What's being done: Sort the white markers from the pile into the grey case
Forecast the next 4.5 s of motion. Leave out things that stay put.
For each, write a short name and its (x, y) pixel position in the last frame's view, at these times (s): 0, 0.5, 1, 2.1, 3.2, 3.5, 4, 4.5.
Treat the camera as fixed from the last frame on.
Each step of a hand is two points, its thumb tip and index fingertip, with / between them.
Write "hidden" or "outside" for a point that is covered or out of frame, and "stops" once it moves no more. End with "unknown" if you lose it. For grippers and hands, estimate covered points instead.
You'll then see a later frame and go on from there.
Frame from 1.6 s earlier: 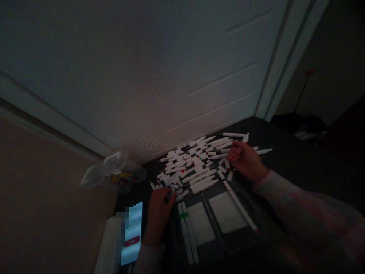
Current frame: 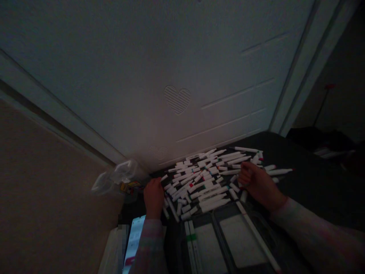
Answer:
left hand: (160, 183)/(163, 180) (159, 183)/(164, 182) (158, 182)/(163, 176) (164, 197)/(166, 197) (187, 204)/(190, 200) (187, 204)/(190, 201) (189, 204)/(188, 196) (186, 202)/(186, 197)
right hand: (240, 164)/(246, 171) (238, 165)/(244, 172) (239, 165)/(245, 172) (240, 168)/(250, 177) (238, 168)/(247, 177) stops

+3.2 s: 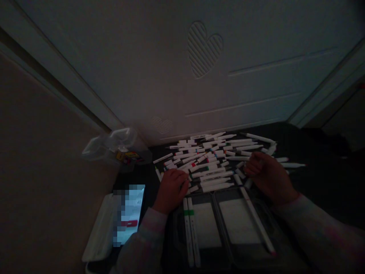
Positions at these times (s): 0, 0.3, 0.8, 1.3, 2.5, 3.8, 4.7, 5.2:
left hand: (188, 181)/(191, 178) (188, 182)/(190, 179) (188, 182)/(188, 174) (186, 180)/(186, 174) (165, 173)/(173, 175) (175, 174)/(178, 176) (180, 177)/(182, 175) (178, 176)/(181, 175)

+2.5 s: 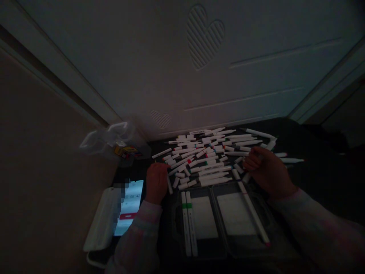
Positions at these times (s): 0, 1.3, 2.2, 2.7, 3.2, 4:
left hand: (163, 167)/(171, 169) (174, 169)/(177, 170) (178, 171)/(181, 170) (177, 171)/(179, 170) (175, 170)/(178, 170) (172, 174)/(177, 169)

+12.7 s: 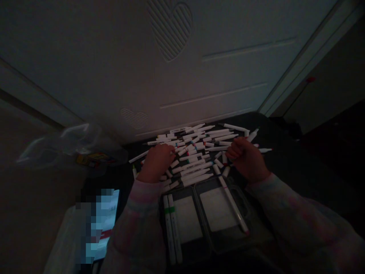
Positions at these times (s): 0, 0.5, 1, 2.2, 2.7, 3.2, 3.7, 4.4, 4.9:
white marker with green tip: (252, 137) (251, 137) (251, 137) (251, 138) (251, 137) (251, 137) (249, 138) (247, 139) (231, 148)
left hand: (174, 155)/(173, 155) (163, 151)/(164, 153) (166, 154)/(168, 154) (163, 149)/(167, 148) (164, 150)/(167, 150) (160, 150)/(164, 145) (161, 147)/(164, 141) (159, 142)/(158, 136) (160, 142)/(160, 136)
right hand: (233, 140)/(244, 150) (232, 141)/(243, 149) (232, 140)/(243, 149) (232, 140)/(243, 150) (232, 140)/(243, 150) (232, 140)/(242, 150) (231, 140)/(241, 150) (230, 141)/(239, 149) (227, 146)/(222, 148)

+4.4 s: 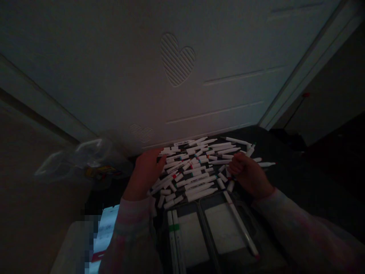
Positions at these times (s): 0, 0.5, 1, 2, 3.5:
white marker with green tip: (249, 153) (234, 162) (233, 161) (233, 160) (218, 150)
left hand: (165, 156)/(164, 149) (166, 156)/(165, 149) (156, 160)/(158, 160) (172, 180)/(172, 181) (190, 182)/(188, 172)
right hand: (233, 155)/(243, 163) (230, 160)/(226, 162) (235, 157)/(228, 160) (235, 156)/(227, 160) (215, 134)/(210, 142)

